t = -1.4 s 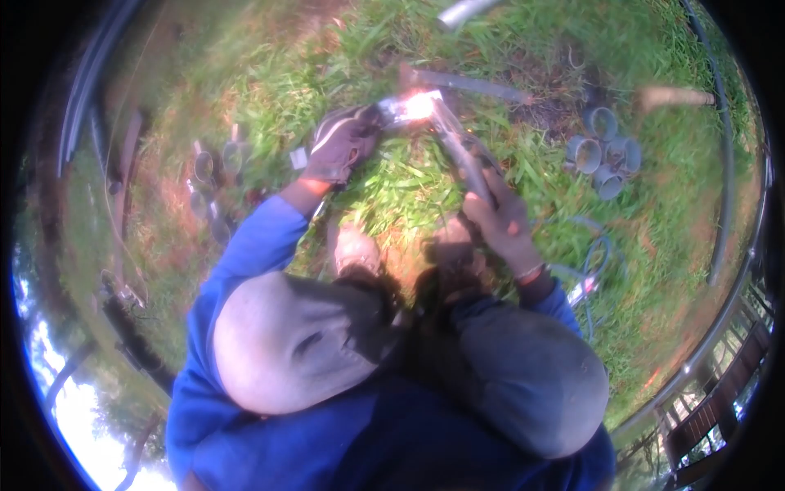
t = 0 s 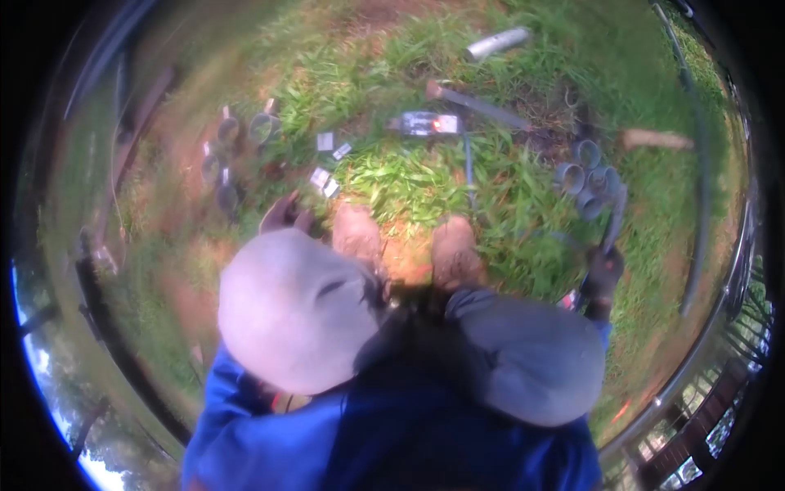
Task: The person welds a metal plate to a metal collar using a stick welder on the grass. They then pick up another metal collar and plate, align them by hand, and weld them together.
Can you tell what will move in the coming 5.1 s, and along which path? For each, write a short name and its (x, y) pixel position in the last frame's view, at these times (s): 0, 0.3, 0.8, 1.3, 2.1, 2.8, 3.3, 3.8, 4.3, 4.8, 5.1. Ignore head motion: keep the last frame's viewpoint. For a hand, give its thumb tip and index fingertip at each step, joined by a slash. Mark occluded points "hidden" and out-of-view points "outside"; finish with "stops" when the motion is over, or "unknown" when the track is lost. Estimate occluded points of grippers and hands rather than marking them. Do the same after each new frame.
welding electrode holder: (612, 227) (596, 239) (579, 246) (579, 246) (579, 246) (579, 246) (579, 246) (579, 246) (579, 246) (574, 232) (585, 253)
welding rod: hidden hidden hidden hidden hidden hidden hidden hidden (633, 164) (529, 107) (498, 95)
left hand: (307, 214)/(296, 194) (322, 134)/(322, 121) (477, 167)/(453, 155) (467, 179)/(452, 162) (431, 165)/(425, 147) (430, 133)/(415, 95) (433, 137)/(421, 101) (472, 126)/(462, 85) (592, 178)/(589, 155) (500, 115)/(500, 99) (456, 95)/(471, 94)
right hand: (589, 247)/(594, 252) (579, 230)/(578, 232) (598, 329)/(594, 331) (570, 302)/(568, 301) (564, 295)/(564, 299) (565, 290)/(563, 292) (564, 288)/(566, 291) (674, 246)/(674, 250) (658, 187)/(659, 181) (554, 226)/(564, 234) (577, 245)/(573, 250)

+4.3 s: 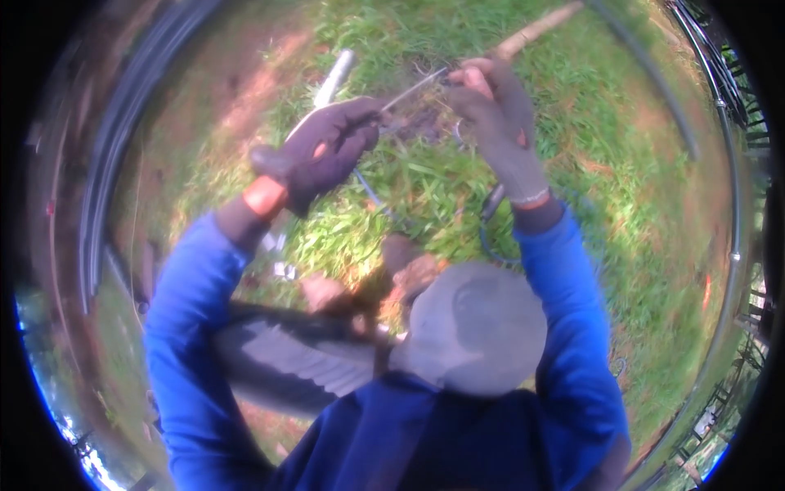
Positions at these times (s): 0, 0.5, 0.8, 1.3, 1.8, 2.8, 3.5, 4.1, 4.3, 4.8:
welding electrode holder: (493, 200) (513, 173) (531, 183) (451, 149) (402, 158) (500, 158) (441, 194) (451, 198) (427, 191) (453, 193)
welding rod: (412, 90) (342, 124) (315, 137) (323, 142) (334, 149) (388, 104) (359, 167) (376, 170) (353, 166) (368, 164)
left hand: (377, 141)/(384, 120) (319, 151)/(323, 136) (286, 164)/(301, 152) (298, 163)/(308, 138) (309, 163)/(321, 139) (305, 207)/(299, 193) (297, 195)/(299, 192) (299, 191)/(300, 198) stops
right hand: (451, 81)/(460, 72) (492, 182)/(509, 181) (520, 182)/(520, 190) (485, 177)/(489, 122) (443, 179)/(443, 134) (491, 231)/(501, 179) (465, 226)/(463, 200) (488, 216)/(483, 190) (465, 203)/(447, 178) (475, 233)/(478, 210)

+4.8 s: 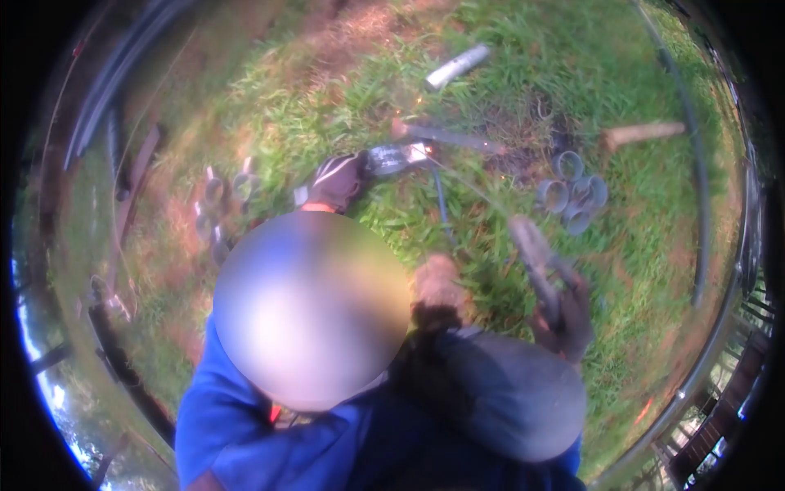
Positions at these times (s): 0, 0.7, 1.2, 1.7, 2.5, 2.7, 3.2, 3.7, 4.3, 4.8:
right hand: (537, 311)/(551, 292) (534, 306)/(548, 291) (539, 304)/(549, 286) (536, 300)/(542, 288) (532, 300)/(547, 291) (530, 300)/(544, 291) (527, 301)/(543, 288) (524, 301)/(549, 281) (528, 302)/(548, 287) (529, 307)/(544, 290)

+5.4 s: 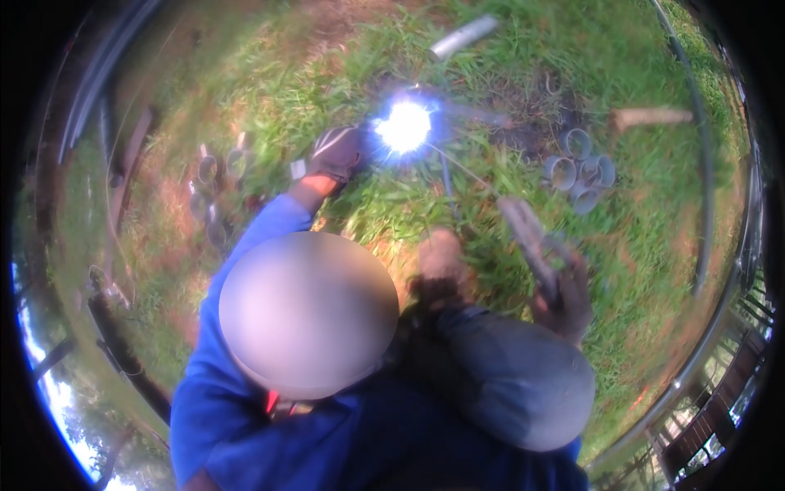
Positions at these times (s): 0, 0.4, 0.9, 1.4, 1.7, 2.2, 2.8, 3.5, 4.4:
right hand: (553, 281)/(555, 271) (541, 282)/(555, 269) (557, 281)/(561, 281) (532, 294)/(556, 268) (530, 294)/(557, 270) (557, 278)/(560, 280) (554, 278)/(561, 280) (528, 284)/(555, 267) (549, 279)/(557, 282)

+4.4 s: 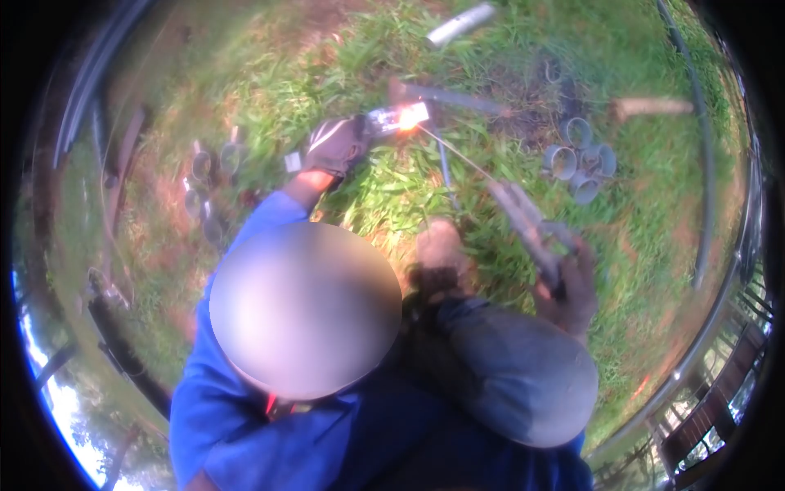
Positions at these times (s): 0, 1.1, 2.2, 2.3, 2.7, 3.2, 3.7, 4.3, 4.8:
welding electrode holder: (526, 231) (528, 228) (526, 226) (538, 222) (572, 218) (572, 216) (574, 212) (581, 213) (574, 211)
metal collar with welded plate: (395, 119) (395, 118) (396, 119) (395, 117) (377, 109) (336, 120) (230, 198) (222, 95) (215, 98)
welding rod: (453, 151) (459, 147) (462, 151) (462, 126) (519, 103) (516, 102) (515, 104) (529, 110) (518, 107)
left hand: (367, 130)/(361, 134) (368, 132)/(361, 133) (368, 135)/(359, 131) (368, 132)/(360, 124) (351, 128)/(349, 123) (325, 147)/(328, 151) (246, 221)/(248, 218) (234, 126)/(235, 120) (216, 120)/(213, 122)
right hand: (551, 271)/(559, 275) (536, 268)/(557, 248) (530, 274)/(550, 252) (529, 275)/(553, 248) (542, 270)/(568, 250) (536, 274)/(567, 247) (540, 269)/(570, 243) (549, 268)/(579, 246) (539, 267)/(574, 245)

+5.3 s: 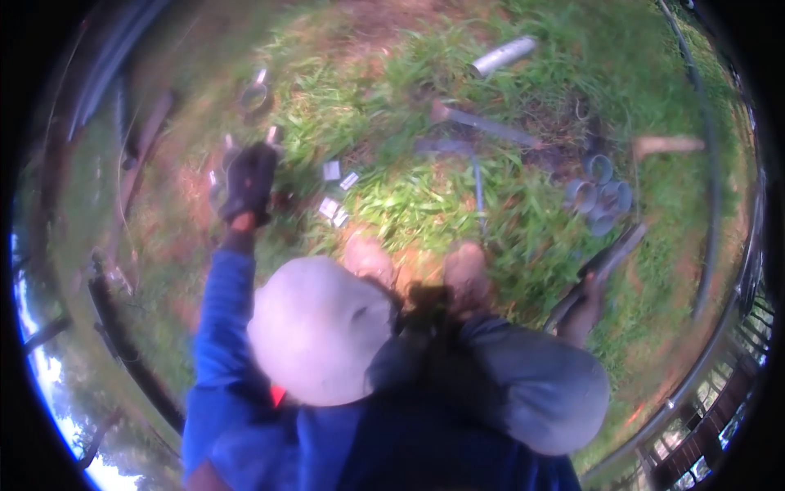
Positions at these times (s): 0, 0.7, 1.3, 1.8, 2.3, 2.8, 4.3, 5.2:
welding electrode holder: (601, 268) (584, 294) hidden hidden hidden hidden (597, 275) (597, 275)
plain metal collar: (581, 196) (581, 196) (581, 196) (583, 193) (579, 194) (514, 121) (437, 178) (447, 129)
left hand: (272, 153)/(269, 155) (379, 163)/(369, 155) (404, 266)/(400, 265) (398, 255)/(394, 254) (402, 261)/(395, 260) (398, 254)/(389, 257) (421, 174)/(413, 179) (441, 135)/(439, 145)
right hand: (591, 277)/(589, 269) (599, 285)/(591, 282) (569, 216)/(582, 203) (578, 199)/(594, 179) (565, 206)/(575, 206) (512, 145)/(526, 148) (444, 195)/(460, 199) (458, 148)/(460, 138)

